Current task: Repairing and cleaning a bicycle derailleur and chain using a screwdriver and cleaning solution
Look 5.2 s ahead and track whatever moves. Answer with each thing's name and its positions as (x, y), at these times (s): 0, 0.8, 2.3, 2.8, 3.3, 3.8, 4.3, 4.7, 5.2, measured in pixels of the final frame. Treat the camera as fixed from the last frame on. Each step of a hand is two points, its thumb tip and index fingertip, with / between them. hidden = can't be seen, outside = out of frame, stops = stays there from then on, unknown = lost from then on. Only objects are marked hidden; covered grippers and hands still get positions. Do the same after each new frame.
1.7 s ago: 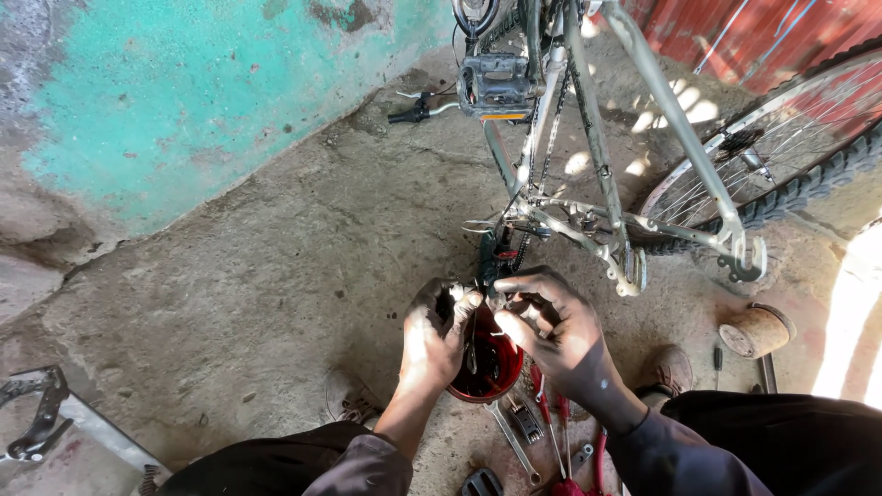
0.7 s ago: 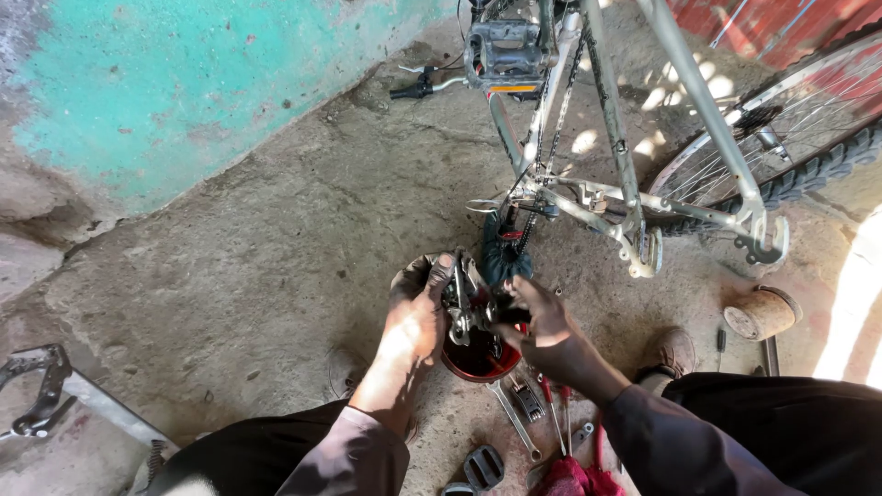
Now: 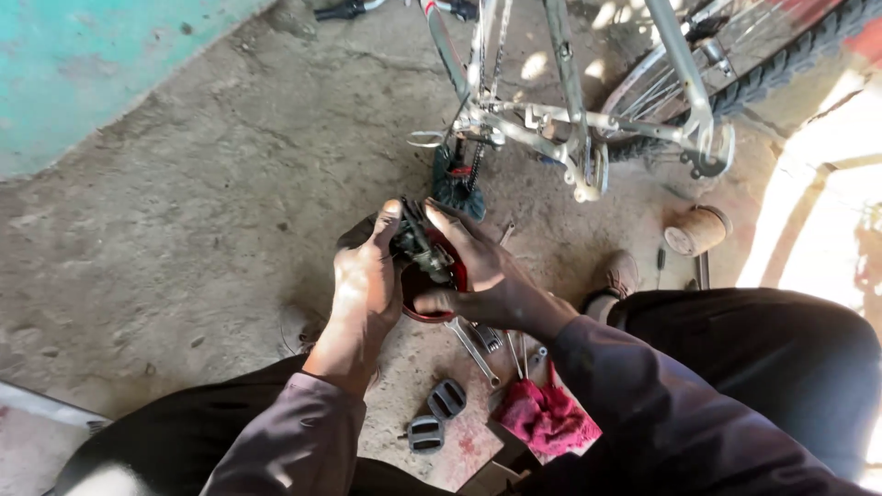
silver rear derailleur: (420, 245) (423, 236) (419, 229) (439, 255) (437, 268) (456, 293) (486, 254) (475, 237) (400, 217)
large red-handled screwdriver: (524, 351) (524, 351) (488, 289) (505, 320) (516, 313) (509, 327) (545, 271) (547, 276) (511, 333)
left hand: (392, 207)/(397, 216) (402, 209)/(423, 213) (417, 234)/(416, 217) (423, 258)/(411, 215) (415, 238)/(419, 201) (435, 233)/(468, 252) (465, 264)/(486, 295) (475, 270)/(502, 314) (404, 239)/(429, 236)
right hand: (423, 308)/(430, 204) (517, 221)/(496, 263) (454, 269)/(445, 269) (455, 287)/(462, 298) (465, 298)/(460, 284) (469, 326)/(475, 270) (515, 246)/(519, 262) (488, 254)/(521, 269) (462, 310)/(468, 309)

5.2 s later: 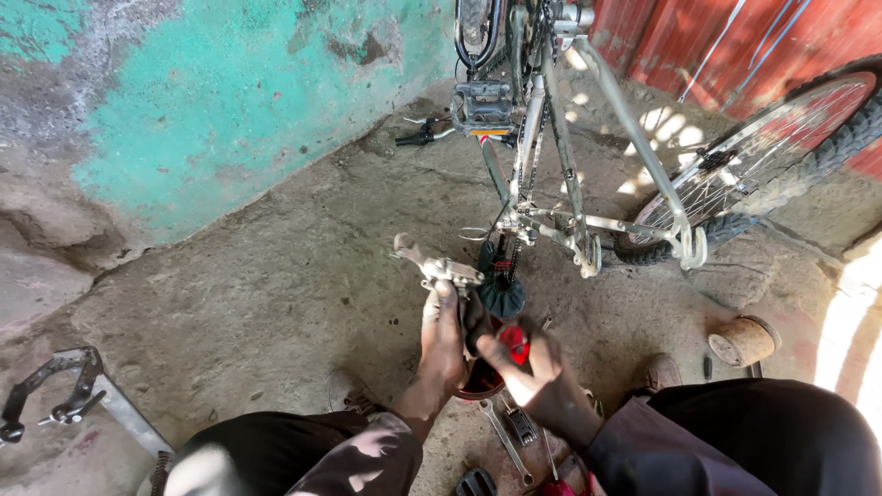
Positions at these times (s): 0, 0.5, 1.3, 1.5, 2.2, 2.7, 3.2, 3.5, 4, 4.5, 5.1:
silver rear derailleur: (444, 273) (434, 286) (443, 284) (449, 286) (435, 283) (443, 275) (441, 277) (434, 269) (420, 266) (409, 263) (419, 273)
large red-handled screwdriver: (514, 347) (496, 358) (480, 368) (479, 375) (559, 326) (564, 315) (558, 316) (551, 319) (518, 338) (514, 303) (518, 304)
left hand: (444, 285)/(465, 292) (437, 296)/(467, 326) (420, 275)/(457, 308) (427, 274)/(467, 311) (423, 264)/(442, 296) (431, 265)/(445, 300) (429, 264)/(445, 295) (428, 269)/(444, 294) (412, 267)/(412, 301) (399, 258)/(407, 295) (412, 265)/(417, 304)
right hand: (483, 342)/(490, 348) (465, 351)/(481, 329) (461, 368)/(457, 349) (453, 378)/(452, 366) (583, 324)/(573, 322) (603, 314)/(604, 305) (599, 311)/(600, 308) (579, 318)/(580, 326) (541, 362)/(557, 362) (544, 315)/(545, 297) (545, 320)/(542, 304)

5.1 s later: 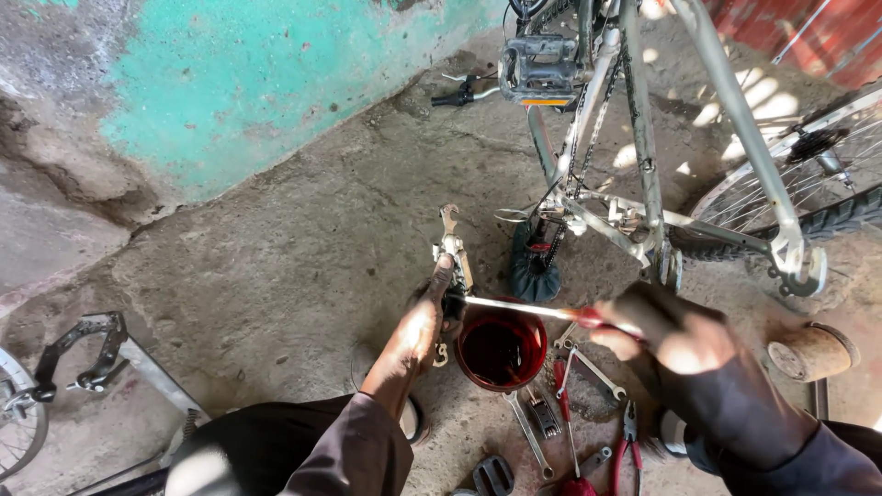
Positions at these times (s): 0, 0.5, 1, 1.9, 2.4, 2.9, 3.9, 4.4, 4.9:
silver rear derailleur: (453, 265) (455, 261) (434, 259) (487, 246) (491, 176) (490, 179) (471, 221) (477, 221) (481, 225)
large red-handled screwdriver: (568, 316) (531, 282) (490, 299) (664, 281) (627, 145) (656, 135) (621, 269) stops
left hand: (447, 256)/(449, 299) (443, 246)/(462, 289) (424, 243)/(456, 279) (476, 228)/(490, 277) (489, 181)/(512, 207) (486, 174)/(497, 207) (458, 209)/(478, 255) (467, 211)/(486, 253) (468, 215)/(484, 262)
right hand: (600, 339)/(597, 319) (572, 273)/(573, 260) (527, 253)/(595, 277) (661, 243)/(687, 225) (649, 229)/(651, 206) (713, 170)/(716, 190) (671, 254)/(687, 231) (673, 264)/(681, 251) (656, 290)/(658, 258)

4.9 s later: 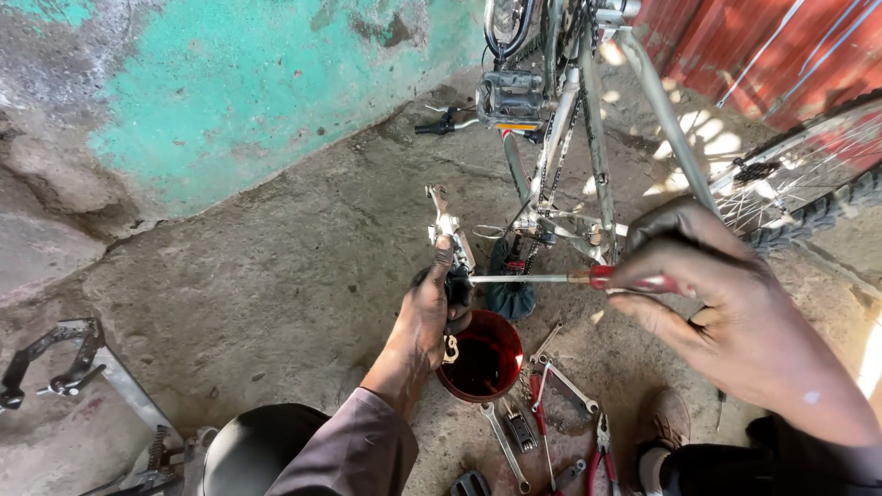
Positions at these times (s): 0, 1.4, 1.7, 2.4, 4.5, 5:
silver rear derailleur: (452, 248) (529, 312) (542, 322) (542, 338) (525, 344) (524, 340)
large red-handled screwdriver: (579, 278) (501, 473) stops
left hand: (440, 237)/(455, 285) (515, 348)/(504, 354) (439, 407)/(513, 341) (523, 378)/(528, 349) (472, 325)/(480, 312) (435, 350)/(474, 347)
right hand: (616, 310)/(617, 278) (542, 300)/(517, 301) (542, 317)/(543, 307) (544, 305)/(535, 327) (531, 336)/(510, 332) (528, 337)/(514, 347)

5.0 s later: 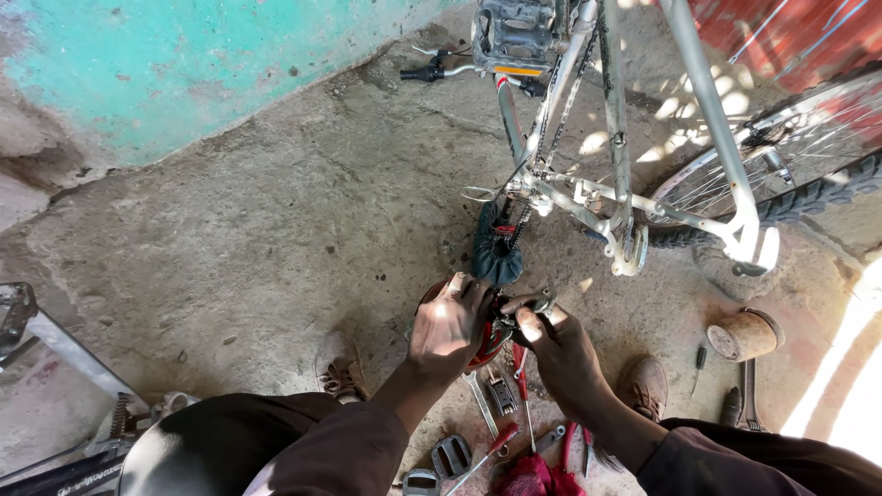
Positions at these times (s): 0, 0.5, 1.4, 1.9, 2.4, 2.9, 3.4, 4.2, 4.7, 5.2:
silver rear derailleur: (515, 314) (523, 320) (541, 307) (542, 307) (536, 307) (524, 308) (499, 322) (490, 326) (508, 314) (503, 310)
small metal derailleur cage plate: hidden hidden (452, 325) (472, 316) hidden hidden hidden hidden hidden hidden
left hand: (417, 322)/(461, 320) (477, 285)/(477, 292) (443, 307)/(450, 306) (455, 268)/(456, 264) (497, 277)/(499, 294) (484, 278)/(486, 289) (476, 298)/(461, 289) (478, 311)/(481, 312) (471, 301)/(473, 293) (465, 296)/(466, 295)
right hand: (521, 312)/(504, 323) (534, 309)/(513, 317) (557, 282)/(537, 294) (557, 283)/(535, 295) (553, 285)/(532, 301) (533, 285)/(508, 298) (502, 336)/(487, 342) (501, 345)/(479, 335) (523, 304)/(526, 332) (501, 357)/(520, 288)

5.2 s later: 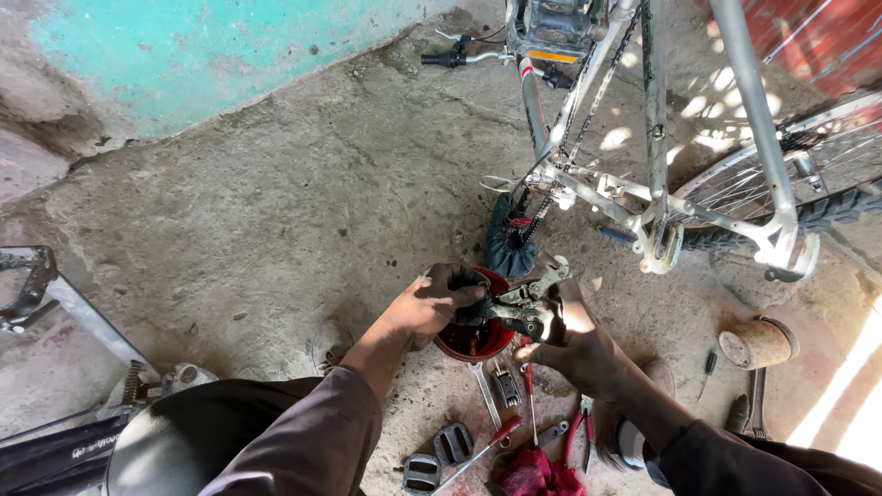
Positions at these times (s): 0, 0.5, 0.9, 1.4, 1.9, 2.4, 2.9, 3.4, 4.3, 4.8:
silver rear derailleur: (521, 303) (528, 297) (521, 299) (514, 289) (522, 286) (520, 274) (514, 275) (508, 299) (511, 287) (522, 296)
left hand: (483, 287)/(483, 286) (493, 282)/(491, 296) (505, 301)/(518, 302) (503, 287)/(505, 276) (508, 293)/(498, 280) (516, 281)/(507, 278) (520, 299)/(498, 272) (483, 333)/(480, 317) (501, 310)/(495, 298) (514, 290)/(506, 286)
right hand: (518, 350)/(539, 281) (496, 360)/(529, 300) (520, 316)/(508, 299) (514, 379)/(503, 273) (513, 339)/(518, 288) (525, 308)/(535, 265) (526, 308)/(521, 290) (527, 310)/(526, 312) (505, 314)/(506, 283) (543, 305)/(539, 309)

